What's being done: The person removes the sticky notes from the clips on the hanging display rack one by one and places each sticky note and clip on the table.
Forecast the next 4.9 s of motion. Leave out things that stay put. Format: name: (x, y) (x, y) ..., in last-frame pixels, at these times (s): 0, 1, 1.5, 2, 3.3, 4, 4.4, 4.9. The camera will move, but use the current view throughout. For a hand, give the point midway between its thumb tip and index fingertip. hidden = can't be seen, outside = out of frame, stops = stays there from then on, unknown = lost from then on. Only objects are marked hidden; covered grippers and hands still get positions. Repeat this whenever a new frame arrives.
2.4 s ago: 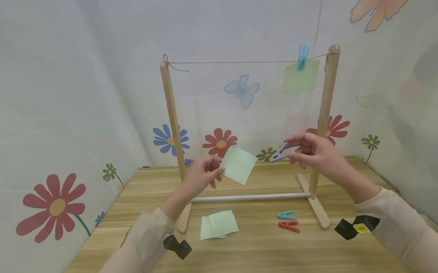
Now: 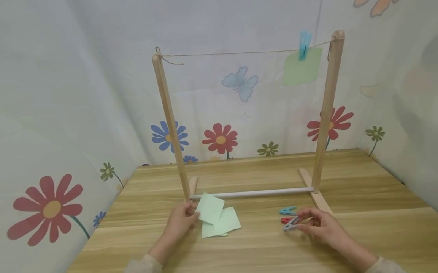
light green sticky note: (210, 209) (210, 214) (211, 215) (211, 216) stops
lavender-gray clothespin: (292, 224) (295, 233) (296, 236) stops
left hand: (196, 209) (195, 214) (196, 214) (194, 214) (202, 198) (214, 179) (222, 163) (233, 150)
right hand: (291, 217) (294, 228) (295, 233) (296, 234) (304, 196) (306, 167) (307, 149) (313, 122)

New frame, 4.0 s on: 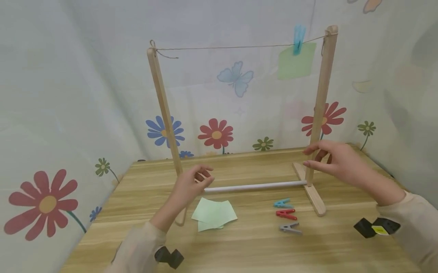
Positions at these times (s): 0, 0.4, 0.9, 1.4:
left hand: (210, 173) (217, 158) (228, 145) (247, 122)
right hand: (299, 160) (300, 143) (305, 117) (313, 81)

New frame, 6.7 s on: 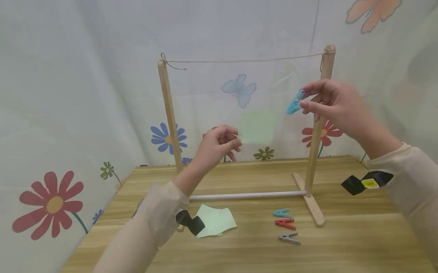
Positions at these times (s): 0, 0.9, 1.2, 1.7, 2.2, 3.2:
light green sticky note: (258, 127) (235, 165) (232, 173) (227, 187) (221, 198) (217, 223)
bright blue clothespin: (296, 103) (294, 140) (292, 152) (293, 169) (294, 183) (296, 205)
left hand: (236, 138) (217, 169) (213, 178) (209, 191) (204, 202) (202, 223)
right hand: (294, 102) (295, 139) (294, 149) (294, 168) (295, 183) (295, 203)

